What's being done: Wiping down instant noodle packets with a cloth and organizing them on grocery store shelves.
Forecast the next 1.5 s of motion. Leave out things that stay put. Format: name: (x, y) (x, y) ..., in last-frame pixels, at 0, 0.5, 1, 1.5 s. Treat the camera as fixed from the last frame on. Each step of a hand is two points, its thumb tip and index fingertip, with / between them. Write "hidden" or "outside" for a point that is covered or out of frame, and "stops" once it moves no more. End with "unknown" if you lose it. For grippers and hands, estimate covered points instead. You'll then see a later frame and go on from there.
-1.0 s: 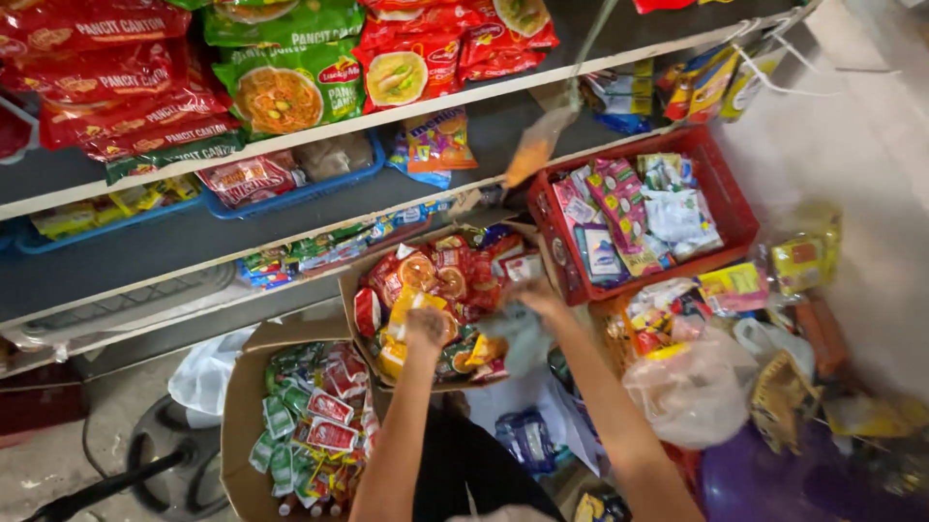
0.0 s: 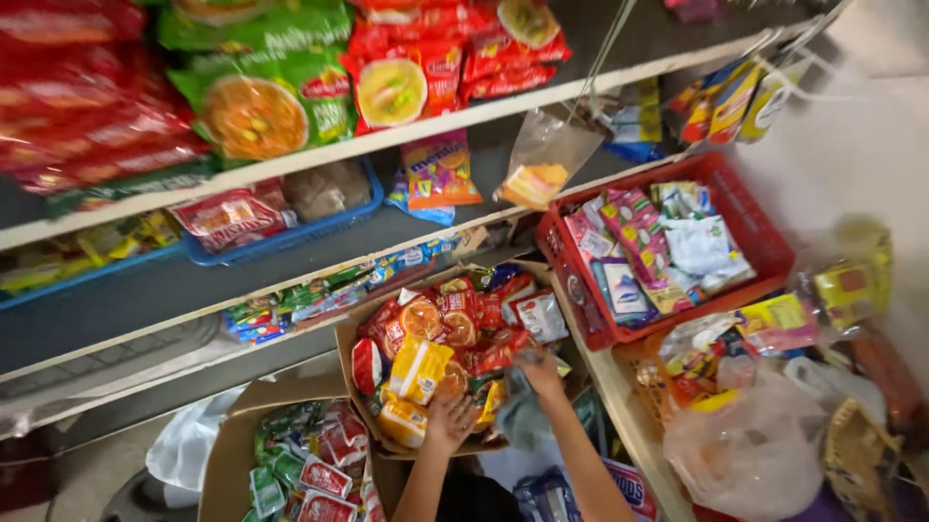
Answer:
grey-blue cloth: (523, 413) (555, 447) (433, 427) (426, 466)
red instant noodle packet: hidden (465, 366) (436, 441) (427, 392)
left hand: (445, 381)/(468, 382) (435, 351)/(477, 333) (381, 420)/(437, 364) (352, 387)/(425, 357)
right hand: (513, 355)/(518, 350) (621, 364)/(598, 361) (420, 507)/(370, 466) (418, 512)/(391, 463)

